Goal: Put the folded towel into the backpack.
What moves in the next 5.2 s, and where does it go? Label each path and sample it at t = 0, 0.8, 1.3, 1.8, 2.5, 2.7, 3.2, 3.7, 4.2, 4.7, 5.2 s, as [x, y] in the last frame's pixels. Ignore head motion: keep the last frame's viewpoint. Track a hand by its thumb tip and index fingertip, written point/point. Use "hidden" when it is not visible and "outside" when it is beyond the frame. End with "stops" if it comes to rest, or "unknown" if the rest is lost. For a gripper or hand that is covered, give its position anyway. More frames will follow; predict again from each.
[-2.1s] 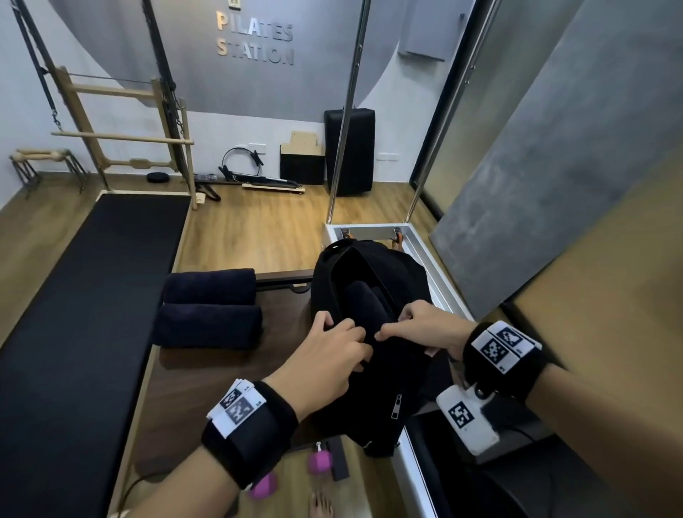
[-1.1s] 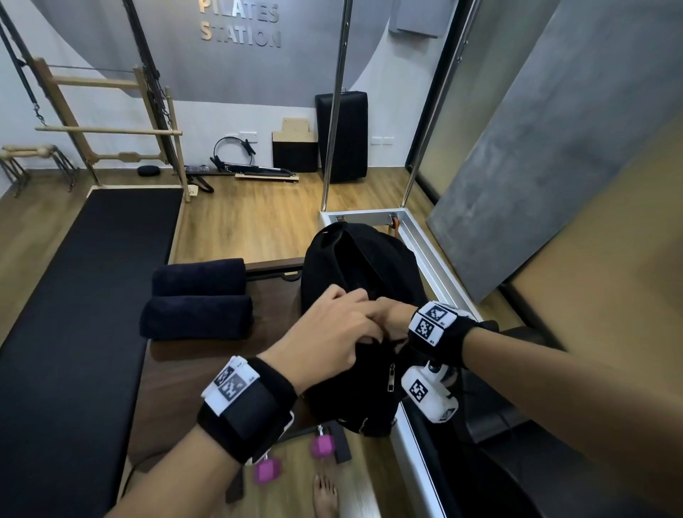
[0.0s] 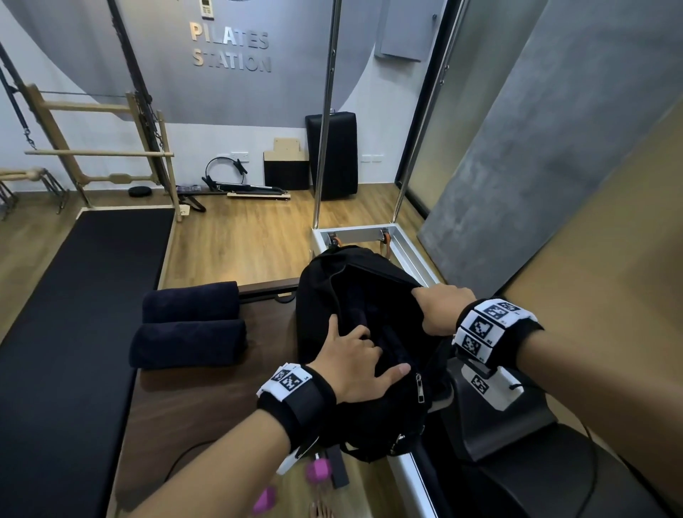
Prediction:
black backpack: [369, 347] [357, 325] [357, 325] [357, 325] [361, 351] [364, 349] [363, 340] [366, 330] [371, 337] [363, 335] [347, 312]
rolled navy towel: [188, 344] [172, 340] [174, 352] [226, 299] [391, 317] [394, 291] hidden hidden hidden hidden hidden
left hand: [406, 364]/[375, 362] [181, 349]/[191, 355] [175, 342]/[179, 354] [224, 271]/[243, 276] [349, 331]/[339, 307] [349, 328]/[338, 279] [350, 329]/[345, 262] [347, 331]/[344, 267] [361, 317]/[353, 255] [353, 307]/[340, 262] [169, 339]/[168, 334]
right hand: [432, 321]/[425, 309] [200, 347]/[210, 320] [194, 381]/[219, 362] [217, 293]/[239, 288] [385, 303]/[403, 320] [383, 284]/[400, 289] [381, 276]/[401, 259] [370, 269]/[382, 245] [373, 291]/[383, 260] [355, 242]/[371, 243] [198, 305]/[201, 276]

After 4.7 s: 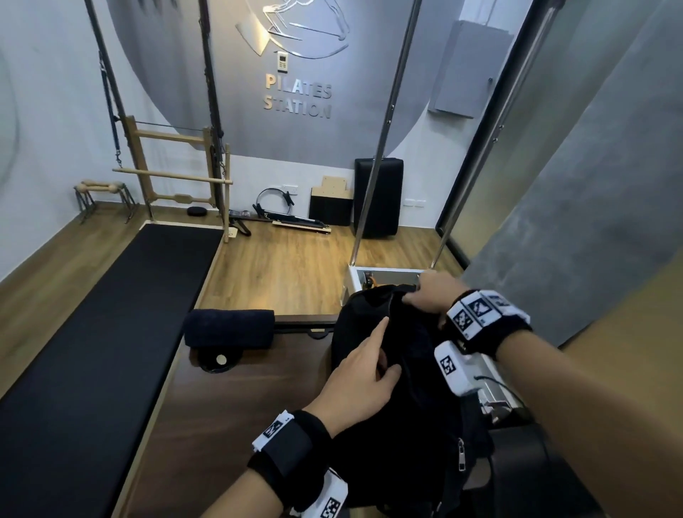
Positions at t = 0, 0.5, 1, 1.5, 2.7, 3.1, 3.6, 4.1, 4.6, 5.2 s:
black backpack: [406, 397] [391, 370] [391, 370] [391, 370] [416, 415] [412, 410] [413, 412] [408, 402] [410, 404] [425, 413]
rolled navy towel: [229, 329] [226, 333] [217, 358] [286, 306] [434, 368] [421, 345] [431, 358] [440, 378] [447, 387] [447, 388]
left hand: [396, 364]/[386, 313] [207, 364]/[206, 358] [227, 361]/[229, 371] [281, 297]/[305, 299] [411, 391]/[407, 358] [402, 387]/[403, 354] [413, 383]/[409, 343] [409, 387]/[409, 348] [413, 384]/[405, 333] [419, 383]/[420, 343]
right hand: [402, 293]/[417, 295] [238, 333]/[246, 304] [223, 391]/[237, 378] [288, 305]/[288, 313] [438, 402]/[456, 373] [407, 355]/[436, 360] [419, 373]/[444, 376] [428, 379]/[441, 350] [449, 407]/[442, 348] [453, 414]/[444, 371]

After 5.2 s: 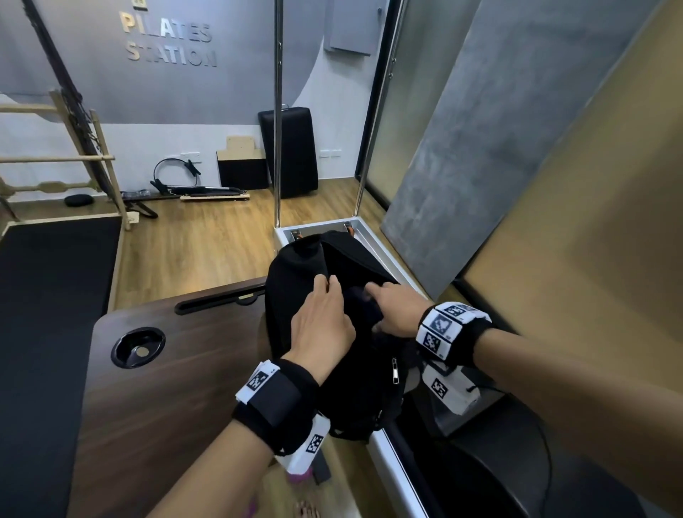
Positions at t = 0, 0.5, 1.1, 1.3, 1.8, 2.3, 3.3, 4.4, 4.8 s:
black backpack: [344, 336] [345, 338] [347, 334] [355, 331] [366, 319] [385, 332] [387, 341] [379, 345] [379, 342]
rolled navy towel: [365, 312] [362, 330] [377, 318] stops
left hand: [337, 313]/[334, 278] [336, 316]/[335, 291] [356, 326]/[330, 333] [353, 322]/[346, 334] [369, 319]/[359, 336] [378, 393]/[377, 360] [411, 381]/[383, 385] [397, 373]/[382, 383] [393, 376]/[385, 387]
right hand: [375, 333]/[364, 299] [392, 352]/[349, 319] [408, 330]/[424, 332] [396, 319]/[411, 330] [375, 345]/[386, 341] [388, 379]/[400, 367] [397, 367]/[402, 368] [391, 350]/[400, 349] [391, 352]/[388, 346]

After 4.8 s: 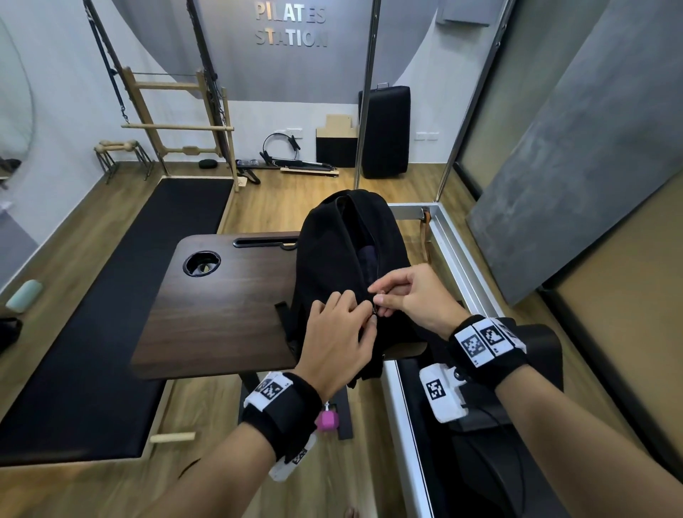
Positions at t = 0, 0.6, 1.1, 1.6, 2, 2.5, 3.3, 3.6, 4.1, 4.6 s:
black backpack: [352, 278] [352, 279] [353, 280] [358, 279] [357, 278] [355, 273] [351, 281] [356, 282] [360, 281] [367, 279]
left hand: [372, 320]/[362, 327] [381, 316]/[358, 328] [377, 319]/[358, 331] [377, 262]/[348, 278] [374, 280]/[353, 289] [373, 274]/[351, 285] [356, 233]/[338, 238] [373, 254]/[364, 233] [380, 273]/[372, 252] [383, 266]/[374, 250]
right hand: [377, 299]/[376, 294] [381, 299]/[380, 305] [378, 253]/[377, 255] [368, 245]/[371, 245] [365, 213]/[367, 215] [354, 178]/[354, 178] [375, 194]/[376, 198] [420, 265]/[421, 270] [416, 324]/[430, 334] [440, 282]/[439, 269]

